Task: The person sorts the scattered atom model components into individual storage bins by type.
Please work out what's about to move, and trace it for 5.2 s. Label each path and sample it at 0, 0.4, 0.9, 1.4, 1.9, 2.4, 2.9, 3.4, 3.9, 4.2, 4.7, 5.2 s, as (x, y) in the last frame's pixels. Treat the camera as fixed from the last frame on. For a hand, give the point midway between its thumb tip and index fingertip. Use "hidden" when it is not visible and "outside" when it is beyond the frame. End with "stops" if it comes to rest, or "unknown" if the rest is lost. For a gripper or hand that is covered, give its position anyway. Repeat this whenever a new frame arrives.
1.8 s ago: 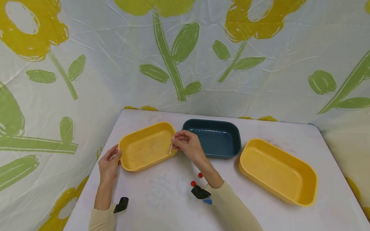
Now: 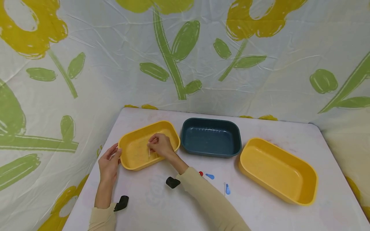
right hand: (155, 144) (153, 147) (155, 149) (156, 147) (161, 146) (167, 144) (173, 144) (182, 148) (194, 151) (203, 153) (216, 159) (223, 167)

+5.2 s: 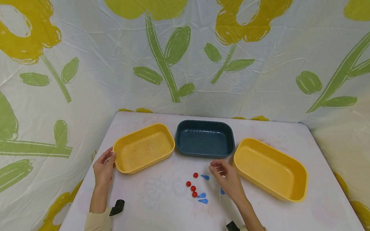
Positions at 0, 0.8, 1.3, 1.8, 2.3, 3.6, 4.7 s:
thin white stick: (220, 194) (220, 194) (220, 194) hidden hidden (214, 185) (193, 166)
right hand: (216, 166) (222, 177) (225, 183) (224, 183) (222, 181) (218, 175) (202, 158)

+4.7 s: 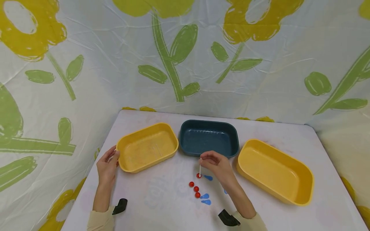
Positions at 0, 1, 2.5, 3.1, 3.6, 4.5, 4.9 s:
thin white stick: (200, 169) (176, 151) (152, 149) (147, 155) hidden hidden hidden
right hand: (206, 159) (184, 142) (159, 141) (153, 146) (153, 151) (155, 147) (160, 147)

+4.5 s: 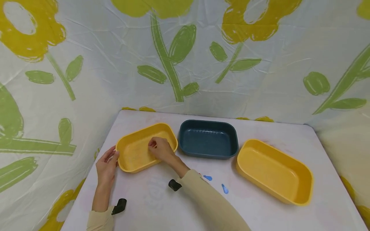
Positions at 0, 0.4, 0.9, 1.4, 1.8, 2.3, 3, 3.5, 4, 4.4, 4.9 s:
left hand: (122, 148) (123, 149) (123, 149) (122, 149) (122, 149) (122, 149) (129, 144) (144, 143) (158, 147) (169, 148) (182, 151)
right hand: (155, 147) (160, 146) (169, 145) (179, 146) (186, 148) (194, 152) (203, 157) (211, 161) (218, 165) (222, 168) (221, 173)

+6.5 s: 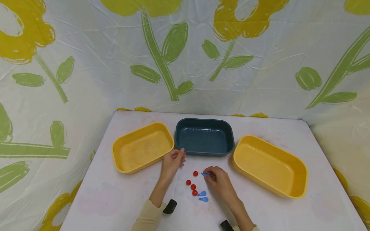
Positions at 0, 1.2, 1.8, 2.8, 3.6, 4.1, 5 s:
blue teardrop-shaped piece: (205, 175) (203, 162) (205, 147) (199, 139) (196, 145) stops
right hand: (210, 176) (211, 164) (212, 148) (207, 140) (204, 145) (206, 144) (216, 145)

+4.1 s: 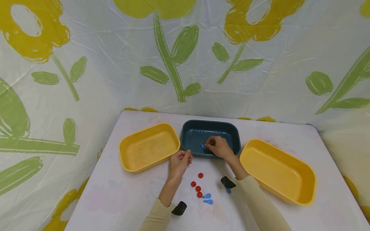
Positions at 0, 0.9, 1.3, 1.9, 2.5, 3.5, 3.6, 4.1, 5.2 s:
blue teardrop-shaped piece: (228, 191) (228, 191) (228, 191) (228, 191) (228, 191) (225, 187) (225, 187) (223, 184) (219, 161)
right hand: (212, 145) (222, 147) (226, 152) (231, 163) (232, 177) (231, 188) (230, 187) (228, 184) (224, 163)

